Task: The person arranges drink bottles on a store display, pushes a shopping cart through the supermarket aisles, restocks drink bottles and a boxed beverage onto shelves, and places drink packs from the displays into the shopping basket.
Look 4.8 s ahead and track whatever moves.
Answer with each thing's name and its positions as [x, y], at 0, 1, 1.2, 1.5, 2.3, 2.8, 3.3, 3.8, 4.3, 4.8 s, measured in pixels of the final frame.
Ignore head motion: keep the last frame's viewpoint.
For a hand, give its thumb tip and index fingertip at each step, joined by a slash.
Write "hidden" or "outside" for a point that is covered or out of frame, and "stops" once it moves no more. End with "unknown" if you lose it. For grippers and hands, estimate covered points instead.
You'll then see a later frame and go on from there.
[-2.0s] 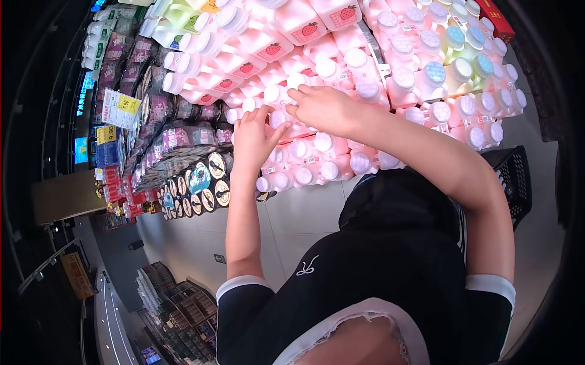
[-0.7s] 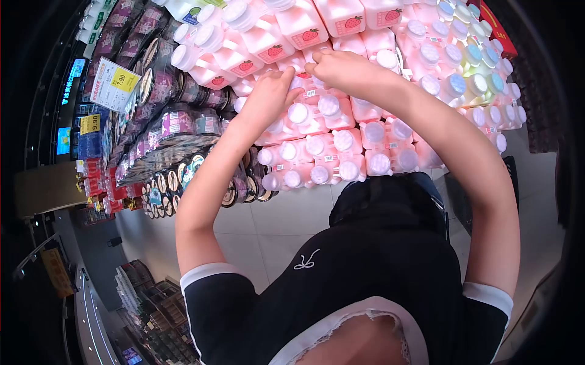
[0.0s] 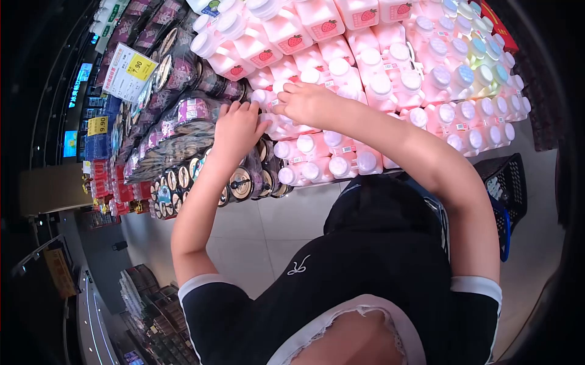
left hand: [266, 119]/[255, 111] [258, 105]/[252, 97] [259, 105]/[255, 94] [257, 105]/[260, 89] outside outside outside outside outside [472, 359]/outside
right hand: [292, 114]/[282, 109] [280, 95]/[265, 87] [291, 88]/[277, 84] [285, 89]/[276, 82] [386, 56]/[391, 15] [451, 82]/[445, 64] [467, 85]/[460, 68] [466, 86]/[460, 66] [451, 88]/[435, 70] [487, 72]/[483, 51]

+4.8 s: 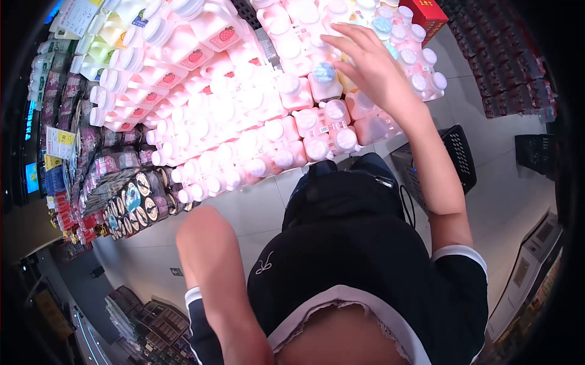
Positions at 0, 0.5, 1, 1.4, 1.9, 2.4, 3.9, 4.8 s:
black wheeled shopping basket with blue handle: [441, 166] [441, 166] [441, 166] [441, 166] [441, 166] [441, 166] [441, 169] [450, 131]
four-pack of small white AD milk bottles: hidden [447, 158] [447, 158] [447, 158] [447, 158] [447, 158] [456, 182] [468, 135]
left hand: outside [363, 71]/[361, 50] [369, 68]/[369, 49] [362, 32]/[356, 19] [368, 36]/[367, 17] [368, 86]/[370, 60] [447, 204]/[458, 192] [474, 182]/[473, 177]
right hand: [345, 63]/[333, 40] [386, 64]/[384, 42] [390, 58]/[393, 41] [381, 35]/[378, 17] [386, 35]/[392, 16] [387, 74]/[393, 56] [438, 212]/[445, 210] [474, 181]/[480, 177]

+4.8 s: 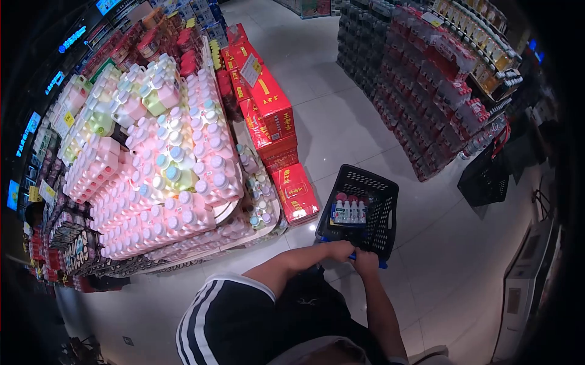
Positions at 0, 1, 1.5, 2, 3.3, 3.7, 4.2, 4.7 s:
black wheeled shopping basket with blue handle: [358, 212] [365, 112] [345, 76] [326, 55] [275, 21] [263, 18] [243, 18] [224, 25]
four-pack of small white AD milk bottles: [349, 213] [358, 119] [340, 83] [321, 61] [274, 26] [262, 22] [244, 22] [224, 29]
left hand: [347, 260]/[347, 256] [369, 150]/[367, 147] [356, 106]/[355, 104] [338, 79]/[336, 77] [285, 30]/[283, 31] [273, 24]/[272, 25] [256, 21]/[254, 22] [240, 21]/[237, 22]
right hand: [350, 260]/[357, 253] [371, 147]/[373, 143] [358, 102]/[357, 102] [338, 74]/[337, 74] [289, 28]/[290, 28] [276, 23]/[278, 23] [258, 19]/[259, 19] [241, 21]/[241, 21]

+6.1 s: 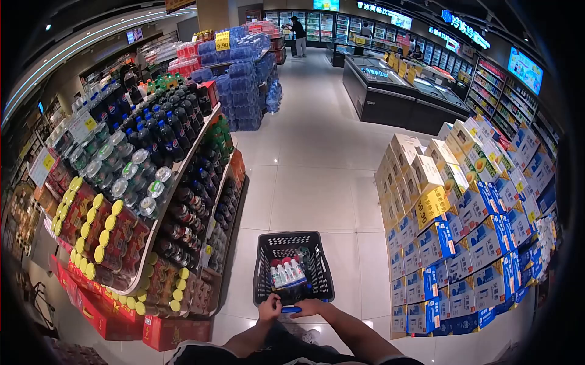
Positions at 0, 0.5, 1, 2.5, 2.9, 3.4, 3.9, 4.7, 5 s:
black wheeled shopping basket with blue handle: [292, 267] [285, 221] [280, 179] [270, 118] [265, 110] [252, 97] [234, 94] [209, 93] [203, 96]
four-pack of small white AD milk bottles: [287, 275] [280, 229] [277, 187] [267, 122] [263, 113] [251, 100] [233, 97] [209, 96] [203, 98]
left hand: [279, 301]/[278, 299] [278, 259]/[277, 258] [273, 208]/[272, 210] [275, 134]/[274, 136] [276, 120]/[276, 121] [267, 105]/[265, 105] [250, 98]/[248, 99] [225, 94]/[223, 95] [220, 93]/[218, 95]
right hand: [291, 318]/[296, 311] [289, 273]/[295, 271] [279, 218]/[286, 218] [276, 135]/[278, 135] [278, 121]/[280, 121] [267, 104]/[268, 103] [251, 98]/[250, 96] [227, 94]/[224, 93] [222, 95]/[219, 94]

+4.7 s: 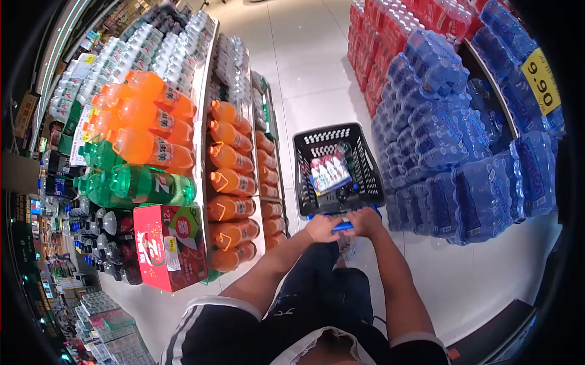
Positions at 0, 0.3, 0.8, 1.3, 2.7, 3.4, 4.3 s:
black wheeled shopping basket with blue handle: [337, 170] [332, 146] [317, 113] [312, 96] [308, 89] stops
four-pack of small white AD milk bottles: [330, 174] [326, 151] [314, 122] [309, 109] [317, 133] [317, 127] [223, 71]
left hand: [337, 233]/[339, 222] [339, 211]/[340, 201] [338, 185]/[339, 175] [333, 174]/[335, 163] [303, 135]/[297, 138] [308, 129]/[303, 132] [210, 80]/[199, 72]
right hand: [344, 233]/[352, 220] [347, 214]/[352, 198] [345, 189]/[346, 172] [342, 173]/[347, 162] [331, 127]/[337, 129] [327, 126]/[332, 131] [235, 67]/[236, 60]

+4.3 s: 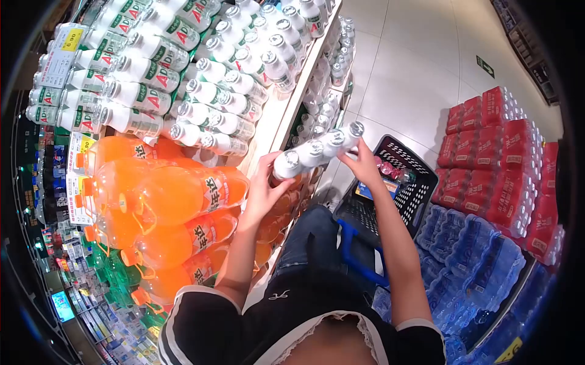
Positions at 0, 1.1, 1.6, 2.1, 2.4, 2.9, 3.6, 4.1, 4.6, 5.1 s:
black wheeled shopping basket with blue handle: [388, 192] [388, 192] [388, 192] [388, 192] [388, 192] [426, 162] [450, 94] [441, 54] [414, 15] outside
four-pack of small white AD milk bottles: [318, 151] [255, 126] [258, 125] [248, 121] [248, 121] [248, 121] [248, 121] [248, 121] hidden hidden
left hand: [293, 181]/[280, 154] [262, 164]/[234, 158] [273, 173]/[240, 160] [288, 206]/[266, 183] [329, 229]/[339, 206] [397, 219]/[411, 201] [470, 139]/[467, 134] [475, 80]/[471, 73] [452, 27]/[446, 25] outside
right hand: [339, 157]/[346, 133] [262, 166]/[276, 113] [263, 171]/[284, 115] [288, 179]/[305, 139] [387, 237]/[390, 235] [415, 216]/[420, 220] [475, 130]/[476, 133] [472, 72]/[475, 78] [449, 20]/[452, 25] outside

